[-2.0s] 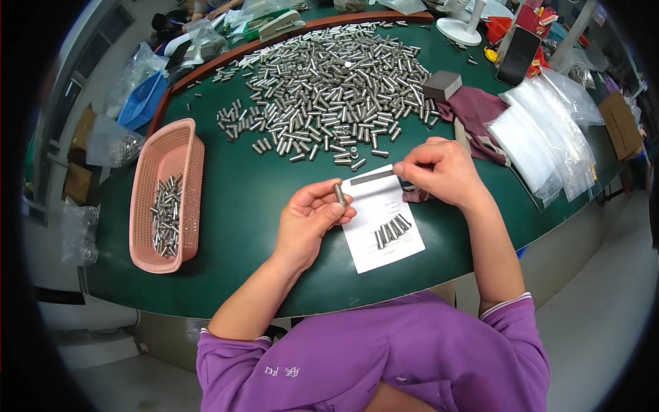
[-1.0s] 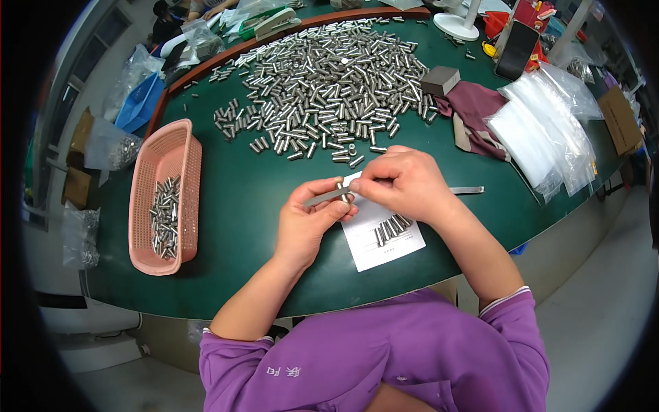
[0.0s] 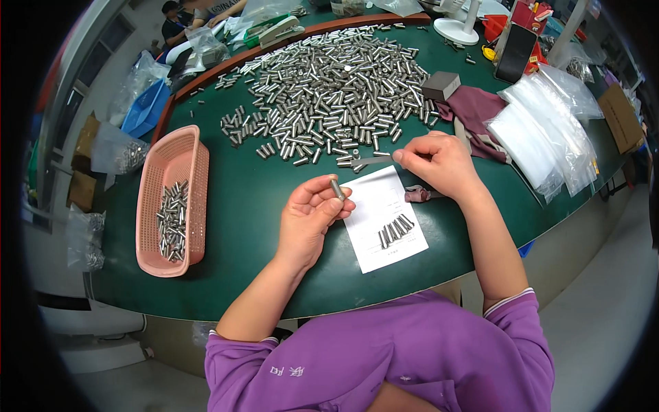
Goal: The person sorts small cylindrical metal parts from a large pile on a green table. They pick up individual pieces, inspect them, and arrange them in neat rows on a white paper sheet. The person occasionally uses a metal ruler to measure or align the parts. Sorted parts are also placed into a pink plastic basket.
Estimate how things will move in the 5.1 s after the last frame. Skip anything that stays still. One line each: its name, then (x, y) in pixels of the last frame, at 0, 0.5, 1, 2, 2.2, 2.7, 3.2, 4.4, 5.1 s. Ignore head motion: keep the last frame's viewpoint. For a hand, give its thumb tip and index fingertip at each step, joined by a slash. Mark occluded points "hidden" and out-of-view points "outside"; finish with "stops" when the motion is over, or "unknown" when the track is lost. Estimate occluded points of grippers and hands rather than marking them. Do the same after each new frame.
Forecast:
flat metal file with red handle: (392, 159) (389, 155) (388, 161) (378, 183) (379, 180) (381, 167) (368, 182) (420, 140) (430, 161)
small steel cylinder pin: (338, 190) (338, 194) (339, 197) (342, 203) (339, 196) (334, 189) (342, 200) (347, 208) (372, 239)
left hand: (337, 199)/(333, 175) (334, 200)/(337, 178) (340, 204)/(338, 183) (345, 208)/(339, 186) (341, 202)/(337, 181) (334, 196)/(331, 173) (345, 207)/(341, 182) (347, 220)/(345, 196) (371, 257)/(373, 216)
right hand: (395, 160)/(403, 161) (394, 155)/(402, 156) (392, 159)/(399, 164) (381, 182)/(390, 182) (383, 179)/(392, 180) (386, 167)/(394, 170) (367, 185)/(376, 184) (424, 144)/(433, 144) (422, 229)/(417, 219)

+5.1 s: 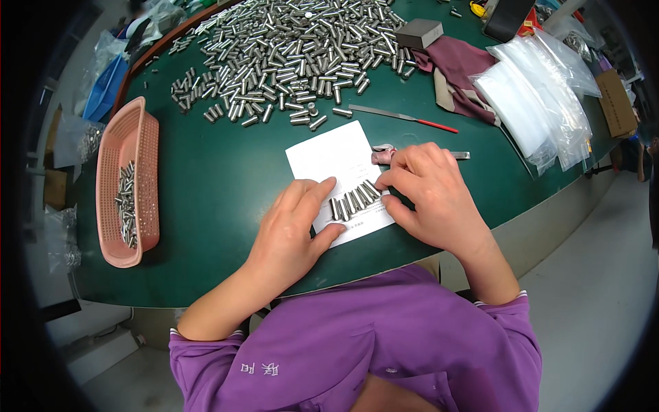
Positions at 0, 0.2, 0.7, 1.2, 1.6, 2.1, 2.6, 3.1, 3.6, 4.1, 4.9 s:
flat metal file with red handle: (404, 117) (404, 117) (404, 117) (404, 117) (404, 117) (404, 117) (404, 117) (404, 117) (404, 117) (404, 117) (383, 107)
small steel cylinder pin: (335, 209) (330, 210) (316, 210) (309, 209) (308, 208) (305, 207) (314, 209) stops
small steel cylinder pin: hidden hidden hidden hidden hidden hidden hidden (326, 206) (328, 204) (306, 177) (295, 162)
row of steel cylinder pins: (359, 199) (356, 200) (345, 205) (338, 206) (338, 206) (334, 206) (344, 204) (350, 202) stops
left hand: (335, 229)/(334, 182) (334, 231)/(331, 167) (315, 228)/(319, 162) (308, 226)/(310, 158) (305, 223)/(308, 160) (301, 222)/(311, 174) (316, 225)/(319, 168) (322, 223)/(327, 177) (324, 219)/(325, 193) (308, 190)/(298, 157) (289, 164)/(292, 149)
right hand: (393, 197)/(388, 186) (390, 201)/(388, 190) (378, 212)/(374, 196) (375, 216)/(373, 200) (375, 218)/(373, 202) (373, 219)/(373, 205) (382, 214)/(380, 199) (387, 210)/(386, 194) (386, 213)/(383, 198) (379, 195)/(381, 180) (384, 113)/(388, 110)

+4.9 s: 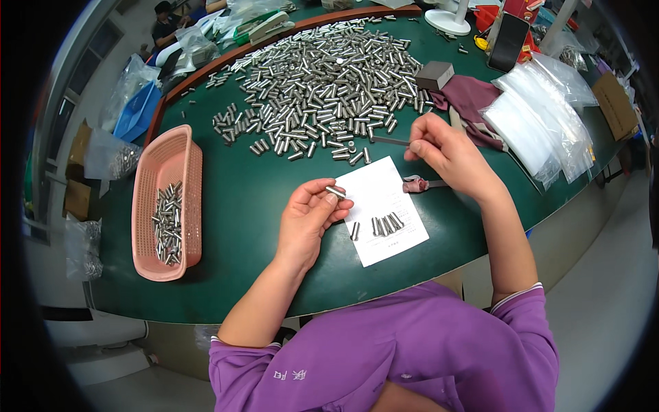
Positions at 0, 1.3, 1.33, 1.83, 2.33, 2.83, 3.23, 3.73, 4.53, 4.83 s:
flat metal file with red handle: (410, 143) (373, 165) (364, 167) (360, 185) (385, 163) (358, 184) (356, 187) (358, 184) (381, 167) (374, 171)
right hand: (411, 149)/(414, 146) (361, 180)/(357, 171) (364, 173)/(361, 168) (351, 189)/(359, 171) (376, 169)/(385, 154) (349, 191)/(358, 169) (343, 196)/(349, 173) (345, 194)/(353, 171) (373, 172)/(380, 154) (361, 179)/(368, 161)

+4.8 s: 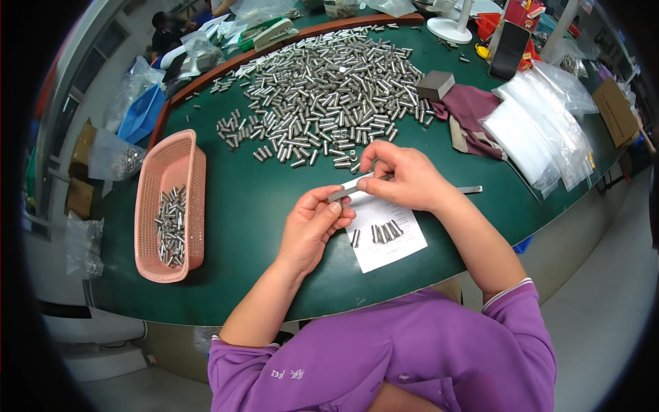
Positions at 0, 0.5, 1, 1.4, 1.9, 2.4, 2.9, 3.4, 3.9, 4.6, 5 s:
right hand: (361, 188)/(368, 170) (357, 188)/(365, 170) (365, 187)/(372, 169) (356, 192)/(363, 173) (364, 185)/(371, 167) (364, 187)/(370, 171) (362, 183)/(367, 166) (358, 181)/(367, 166) (361, 187)/(368, 171) (362, 187)/(369, 172) (373, 177)/(378, 162)

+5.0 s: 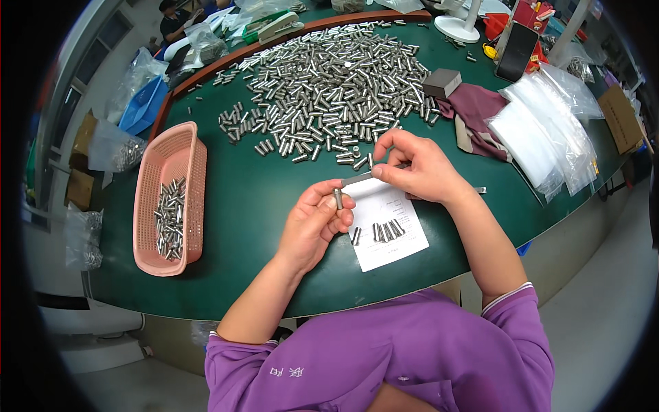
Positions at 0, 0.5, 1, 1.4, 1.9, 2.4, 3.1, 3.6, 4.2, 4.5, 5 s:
flat metal file with red handle: (388, 170) (372, 184) (393, 164) (402, 167) stops
small steel cylinder pin: (338, 199) (344, 201) (336, 196) (347, 203) (369, 227) (366, 237) (368, 237) (369, 235) stops
left hand: (332, 196)/(342, 182) (339, 199)/(349, 185) (331, 195)/(339, 180) (343, 208)/(340, 175) (349, 251)/(355, 192) (359, 255)/(363, 195) (371, 251)/(377, 200) (360, 246)/(362, 190) (356, 243)/(363, 191) stops
right hand: (377, 174)/(383, 159) (358, 189)/(366, 172) (388, 168)/(395, 161) (362, 202)/(358, 186) (380, 228)/(375, 220) (405, 235)/(394, 212) (397, 243)/(390, 224) (409, 241)/(399, 212) (433, 223)/(410, 203) (430, 224)/(408, 204) (415, 235)/(403, 211)

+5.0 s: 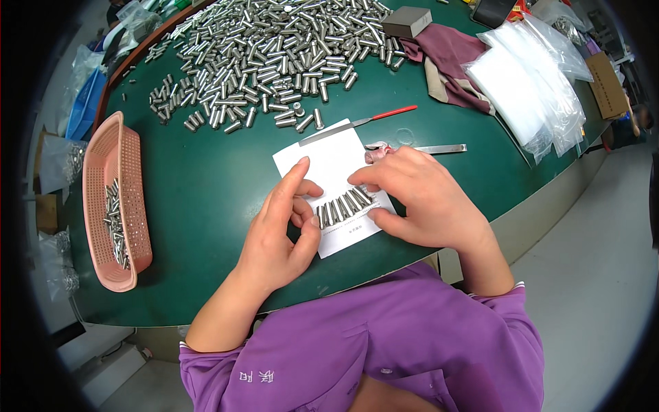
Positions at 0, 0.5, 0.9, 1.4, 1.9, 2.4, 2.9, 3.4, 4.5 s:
small steel cylinder pin: (320, 217) (320, 217) (318, 223) (319, 219) (318, 217) (319, 217) (310, 218) (298, 216) (305, 217)
small steel cylinder pin: (327, 214) (327, 214) (325, 220) (328, 216) (326, 214) (327, 214) (317, 216) (306, 215) (312, 216)
row of steel cylinder pins: (350, 204) (345, 205) (349, 206) (350, 206) (350, 208) (351, 206) (343, 210) (333, 214) (338, 212)
left hand: (306, 220)/(305, 159) (309, 226)/(329, 169) (312, 229)/(336, 172) (316, 234)/(329, 163) (333, 239)/(328, 163) (331, 233)/(330, 164) (289, 204)/(278, 151) (273, 198)/(266, 146) (293, 204)/(280, 152)
right hand: (381, 205)/(363, 179) (377, 221)/(358, 213) (382, 255)/(371, 253) (380, 225)/(366, 207) (375, 224)/(364, 189) (376, 213)/(361, 186) (374, 220)/(356, 189) (370, 228)/(350, 196) (374, 223)/(355, 190)

